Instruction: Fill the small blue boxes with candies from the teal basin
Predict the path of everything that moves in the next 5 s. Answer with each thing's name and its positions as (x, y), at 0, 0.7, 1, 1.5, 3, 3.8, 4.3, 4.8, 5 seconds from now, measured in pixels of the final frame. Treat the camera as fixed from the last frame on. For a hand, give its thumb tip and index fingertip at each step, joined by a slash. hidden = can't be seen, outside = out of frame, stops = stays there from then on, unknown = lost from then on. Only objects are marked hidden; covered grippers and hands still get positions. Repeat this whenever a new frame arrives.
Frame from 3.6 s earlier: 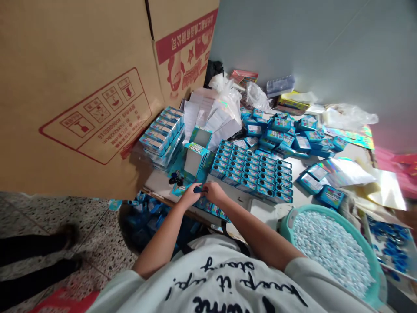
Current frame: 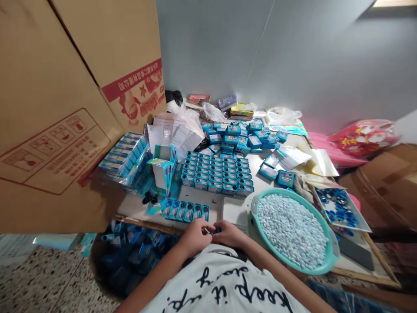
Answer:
handful of blue plastic caps: (214, 230) (239, 228) (245, 229) (245, 230) (240, 210) (232, 223) (240, 221) (247, 227) (242, 228)
blue plastic cap: (207, 230) (184, 205) hidden hidden hidden hidden hidden hidden hidden
left hand: (209, 237)/(214, 230) (189, 207)/(190, 206) (183, 205)/(183, 199) (189, 203)/(190, 196) (190, 208)/(191, 204) (223, 228)/(230, 219) (198, 210)/(197, 204) (216, 209)/(217, 202) (246, 235)/(245, 232)
right hand: (211, 239)/(212, 236) (229, 227)/(233, 230) (234, 229)/(238, 233) (234, 228)/(237, 233) (231, 208)/(237, 215) (229, 219)/(231, 222) (234, 217)/(236, 220) (240, 211)/(238, 221) (234, 212)/(227, 224)

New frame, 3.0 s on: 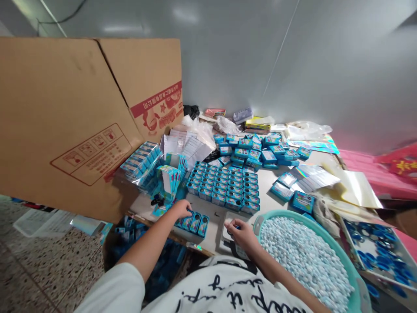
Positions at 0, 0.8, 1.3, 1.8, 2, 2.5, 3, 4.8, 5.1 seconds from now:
handful of blue plastic caps: (235, 226) (225, 237) (234, 238) (240, 246) (234, 245) (226, 240) (235, 245) hidden hidden
blue plastic cap: hidden hidden hidden hidden hidden (213, 239) (203, 217) hidden hidden
left hand: (190, 216)/(191, 212) (215, 240)/(223, 234) (197, 219)/(196, 213) (213, 221)/(215, 214) (236, 253)/(236, 250) (216, 244)/(218, 239) (205, 220)/(204, 214) (169, 214)/(170, 216) (178, 208)/(179, 212)
right hand: (224, 222)/(232, 231) (222, 232)/(225, 237) (227, 232)/(230, 235) (234, 226)/(233, 237) (228, 227)/(220, 238) (221, 240)/(222, 245) (231, 245)/(230, 251) (206, 215)/(203, 221) (212, 217)/(209, 223)

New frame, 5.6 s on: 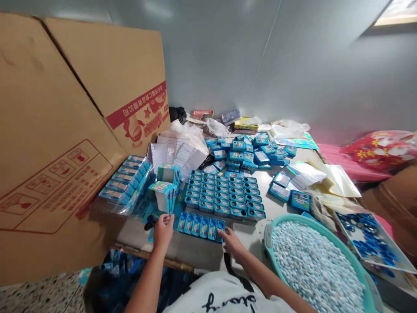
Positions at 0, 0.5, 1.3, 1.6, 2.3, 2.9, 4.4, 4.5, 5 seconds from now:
row of small blue boxes: (201, 226) (205, 234) (205, 234) (205, 234) (205, 234) hidden hidden hidden hidden
teal display carton: (163, 197) (161, 191) (180, 209) (188, 226) (187, 223) (203, 223) stops
small blue candy box: (257, 215) (257, 215) (257, 215) (257, 215) (257, 215) (257, 215) (268, 214) (270, 219) (253, 233)
left hand: (175, 215)/(171, 215) (165, 207)/(164, 207) (185, 225)/(179, 226) (189, 244)/(186, 248) (184, 247)/(191, 243) (206, 238)/(208, 228) (264, 218)/(264, 217) (263, 224)/(264, 223) (246, 236)/(249, 235)
right hand: (218, 228)/(218, 229) (218, 229)/(218, 231) (222, 244)/(228, 208) (192, 229)/(202, 205) (213, 204)/(211, 197) (303, 269)/(295, 259) outside outside outside/(337, 298)

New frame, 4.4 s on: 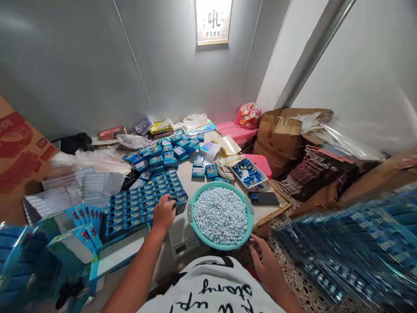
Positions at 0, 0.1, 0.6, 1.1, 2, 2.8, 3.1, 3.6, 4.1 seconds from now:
small blue candy box: (179, 201) (179, 204) (173, 223) (175, 227) (178, 226) stops
left hand: (175, 206)/(177, 205) (173, 212)/(175, 211) (167, 230)/(171, 228) (168, 233)/(164, 223) (176, 233)/(177, 225) (214, 229)/(217, 230) (212, 227)/(215, 226) (188, 221)/(191, 217) (171, 227)/(174, 227)
right hand: (253, 248)/(249, 236) (248, 245)/(246, 232) (232, 239)/(227, 230) (228, 236)/(225, 232) (226, 235)/(223, 230) (238, 224)/(236, 219) (239, 227)/(236, 223) (240, 229)/(237, 225) (231, 232)/(228, 229)

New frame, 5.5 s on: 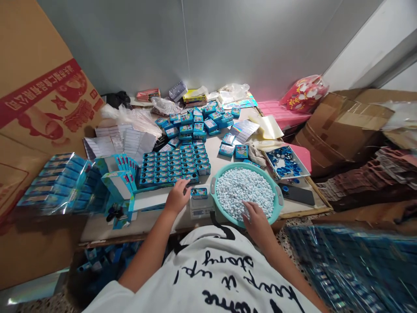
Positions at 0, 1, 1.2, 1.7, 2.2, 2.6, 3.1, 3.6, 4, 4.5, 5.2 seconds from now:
small blue candy box: (199, 193) (199, 193) (199, 193) (231, 184) (256, 189) (262, 194) (255, 193) (263, 190) (230, 187) (199, 189) (199, 191)
left hand: (190, 188)/(192, 181) (170, 204)/(171, 194) (201, 202)/(199, 185) (225, 179)/(223, 175) (249, 178)/(251, 181) (253, 175)/(255, 175) (255, 172)/(253, 167) (248, 172)/(249, 171) (230, 191)/(227, 177) (197, 193)/(201, 185) (181, 190)/(183, 182)
right hand: (246, 214)/(241, 203) (241, 210)/(237, 204) (241, 211)/(237, 203) (251, 202)/(256, 182) (269, 196)/(263, 184) (266, 200)/(266, 190) (256, 201)/(259, 189) (260, 196)/(269, 185) (241, 202)/(240, 188) (241, 223)/(236, 206) (222, 220)/(215, 213)

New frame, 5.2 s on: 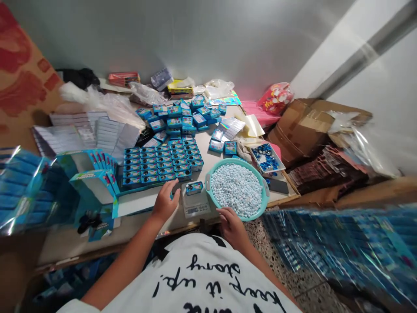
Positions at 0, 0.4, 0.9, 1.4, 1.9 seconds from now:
left hand: (179, 189)/(180, 181) (180, 202)/(181, 194) (189, 186)/(190, 184) (187, 189)/(188, 185) (178, 196)/(179, 191)
right hand: (223, 216)/(216, 210) (239, 202)/(234, 198) (238, 203)/(233, 199) (237, 201)/(233, 196) (234, 204)/(229, 200)

